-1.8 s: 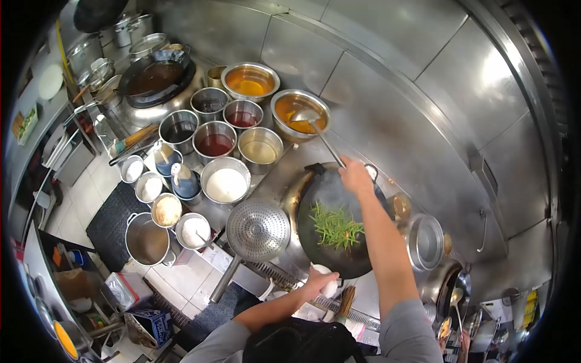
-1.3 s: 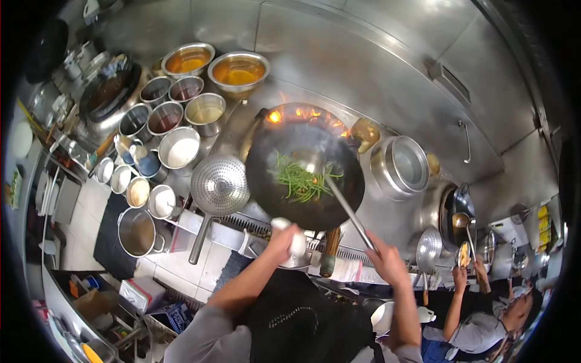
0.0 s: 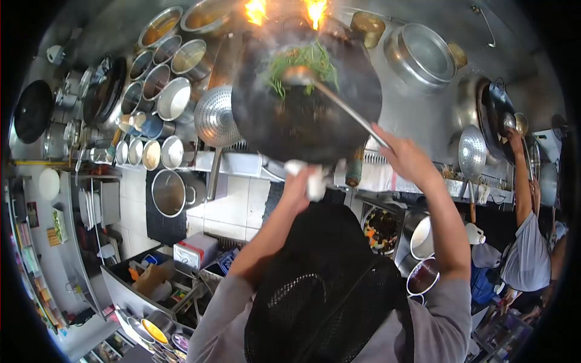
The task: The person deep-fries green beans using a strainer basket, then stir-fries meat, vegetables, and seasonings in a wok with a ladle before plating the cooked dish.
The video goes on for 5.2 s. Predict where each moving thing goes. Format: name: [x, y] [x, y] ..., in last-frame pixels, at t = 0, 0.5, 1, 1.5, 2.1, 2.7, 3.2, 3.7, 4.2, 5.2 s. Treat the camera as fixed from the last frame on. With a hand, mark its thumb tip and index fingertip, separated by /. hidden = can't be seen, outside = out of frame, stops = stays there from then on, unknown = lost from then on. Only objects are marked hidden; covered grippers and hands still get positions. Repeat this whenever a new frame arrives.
black wok: [307, 95] [306, 95] [296, 78] [294, 81] [282, 94] [292, 80] [284, 86] [289, 98] [293, 84] [284, 98]
long steel ladle with wooden grip: [338, 102] [348, 102] [351, 93] [305, 118] [326, 124] [322, 115] [326, 113] [333, 127] [336, 147] [340, 129]
white cloth: [310, 181] [307, 183] [297, 165] [283, 139] [264, 158] [270, 163] [274, 147] [279, 159] [274, 173] [280, 164]
stir-fried green beans: [301, 68] [295, 64] [281, 38] [298, 73] [300, 81] [304, 61] [302, 52] [301, 67] [303, 89] [309, 57]
left hand: [315, 161]/[314, 154] [312, 166]/[311, 157] [302, 153]/[283, 135] [285, 128]/[289, 132] [266, 138]/[271, 136] [272, 155]/[264, 138] [276, 136]/[279, 137] [280, 139]/[283, 140] [280, 167]/[263, 149] [279, 142]/[280, 138]
right hand: [388, 154]/[379, 131] [382, 153]/[382, 130] [358, 136]/[366, 113] [327, 141]/[320, 136] [353, 163]/[348, 152] [352, 155]/[341, 139] [360, 166]/[351, 143] [367, 169]/[356, 150] [366, 181]/[354, 163] [367, 176]/[359, 151]

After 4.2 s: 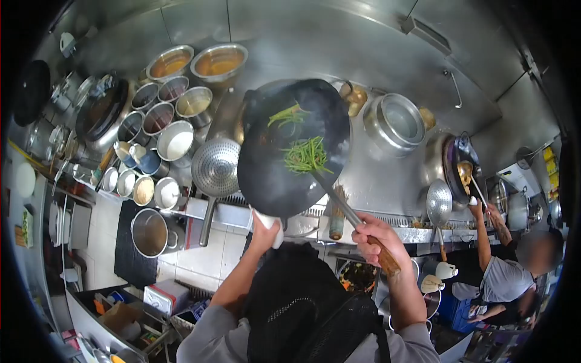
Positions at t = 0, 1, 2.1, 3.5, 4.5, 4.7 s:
black wok: [294, 148] [289, 160] [299, 145] [299, 135] [291, 133] [291, 133]
long steel ladle with wooden grip: [340, 201] [342, 188] [346, 195] [346, 190] [276, 221] [233, 308]
white cloth: [271, 225] [281, 217] [268, 221] [279, 199] [235, 287] [261, 333]
stir-fried green beans: [306, 154] [313, 127] [316, 143] [317, 137] [196, 184] [170, 333]
left hand: [276, 220]/[262, 203] [283, 197]/[283, 195] [275, 217]/[259, 201] [282, 191]/[274, 179] [220, 279]/[224, 272] [247, 336]/[244, 331]
right hand: [363, 225]/[351, 214] [363, 223]/[356, 205] [365, 226]/[357, 213] [369, 226]/[360, 212] [334, 246]/[310, 225] [292, 301]/[264, 291]

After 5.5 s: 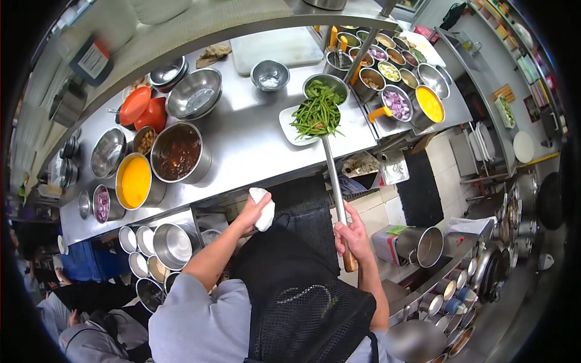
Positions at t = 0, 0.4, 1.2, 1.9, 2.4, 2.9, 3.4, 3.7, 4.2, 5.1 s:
long steel ladle with wooden grip: [333, 178] [335, 165] [332, 156] [338, 153] [338, 159] [339, 161] [340, 162] [413, 228] outside outside
white cloth: [263, 209] [275, 204] [281, 210] [285, 193] [297, 194] [347, 159] [352, 161] [361, 220] [382, 326] [391, 342]
stir-fried green beans: [317, 115] [308, 118] [302, 123] [304, 122] [304, 122] [304, 122] [304, 122] [304, 122] hidden hidden
left hand: [269, 194]/[268, 195] [282, 191]/[279, 190] [289, 198]/[282, 195] [290, 178]/[288, 178] [301, 178]/[305, 185] [345, 145]/[349, 150] [350, 146]/[354, 150] [367, 217]/[368, 216] [377, 326]/[389, 320] [390, 337]/[402, 334]
right hand: [337, 225]/[343, 202] [346, 214]/[350, 190] [346, 211]/[350, 187] [348, 212]/[354, 187] [349, 223]/[356, 200] [349, 226]/[355, 201] [351, 230]/[358, 206] [380, 279]/[393, 261] outside outside

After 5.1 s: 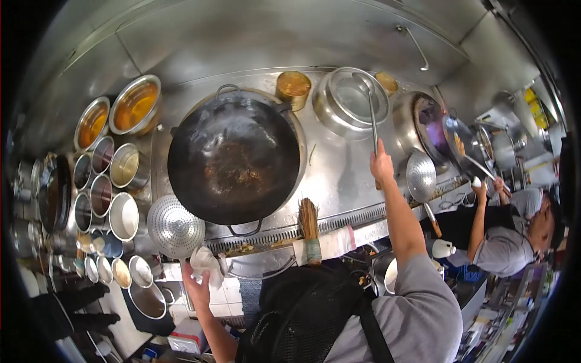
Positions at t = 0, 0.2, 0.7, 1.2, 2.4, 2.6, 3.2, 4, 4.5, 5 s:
long steel ladle with wooden grip: [373, 123] [374, 130] [386, 172] [440, 90] [459, 111] [461, 116] [392, 135] [374, 171] [381, 128] [373, 151]
steel swivel faucet: [417, 47] [417, 47] [417, 47] [434, 54] [426, 51] [426, 52] [423, 50] [423, 50] [423, 50] hidden
left hand: [208, 273]/[187, 262] [195, 253]/[174, 243] [281, 141]/[275, 140] [251, 181]/[249, 177] [250, 213]/[250, 210] [260, 221]/[255, 218] [267, 225]/[263, 225] [276, 153]/[277, 148] [208, 277]/[205, 275] [241, 325]/[240, 327]
right hand: [372, 154]/[379, 139] [377, 148]/[377, 147] [404, 211]/[398, 198] [431, 107]/[435, 100] [458, 140]/[459, 128] [456, 148]/[460, 134] [392, 147]/[389, 143] [395, 201]/[388, 181] [386, 147]/[387, 139] [402, 157]/[404, 164]

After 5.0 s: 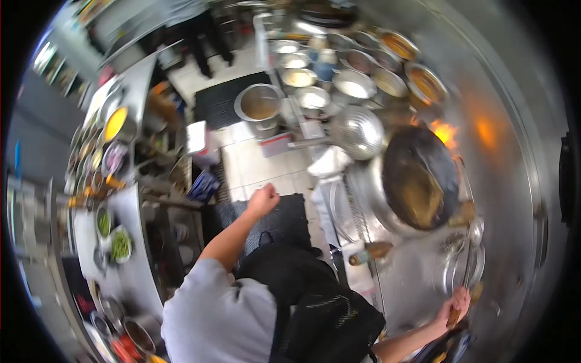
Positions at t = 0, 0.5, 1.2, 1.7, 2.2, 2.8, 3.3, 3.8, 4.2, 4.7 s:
long steel ladle with wooden grip: [468, 268] [411, 207] hidden hidden hidden hidden hidden hidden hidden hidden
left hand: [278, 195]/[273, 194] [193, 230]/[193, 226] [130, 238]/[131, 243] [115, 261]/[114, 268] [136, 313]/[138, 313] [138, 326]/[139, 326] outside outside outside outside/[154, 362]
right hand: [468, 291]/[464, 294] [415, 222]/[412, 224] [186, 170]/[183, 163] [57, 291]/[54, 297] unknown

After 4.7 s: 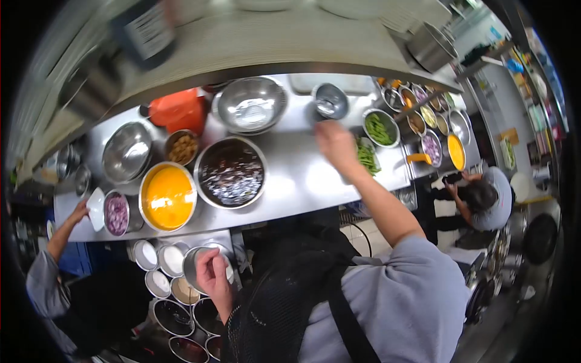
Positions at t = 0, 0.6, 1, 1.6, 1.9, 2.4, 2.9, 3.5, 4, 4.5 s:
stir-fried green beans: [366, 157] [366, 157] [366, 157] [366, 157] [358, 158] [359, 102] hidden hidden hidden hidden
white square dish: [367, 160] [367, 160] [367, 160] [366, 161] [360, 160] [361, 103] hidden hidden hidden hidden
left hand: [219, 257]/[218, 250] [339, 141]/[340, 119] [346, 140]/[354, 121] [363, 150]/[360, 140] [341, 162]/[336, 158] [320, 160]/[314, 156] [301, 207]/[294, 203] [335, 174]/[333, 171] [324, 185]/[321, 183] [322, 106]/[322, 110]
right hand: [317, 135]/[316, 130] [391, 174]/[386, 163] [392, 178]/[386, 167] [385, 161]/[380, 161] [375, 164]/[372, 165] [379, 109]/[374, 110] [352, 71]/[350, 74] [355, 142]/[355, 138] [368, 136]/[366, 133] [521, 201]/[519, 199]

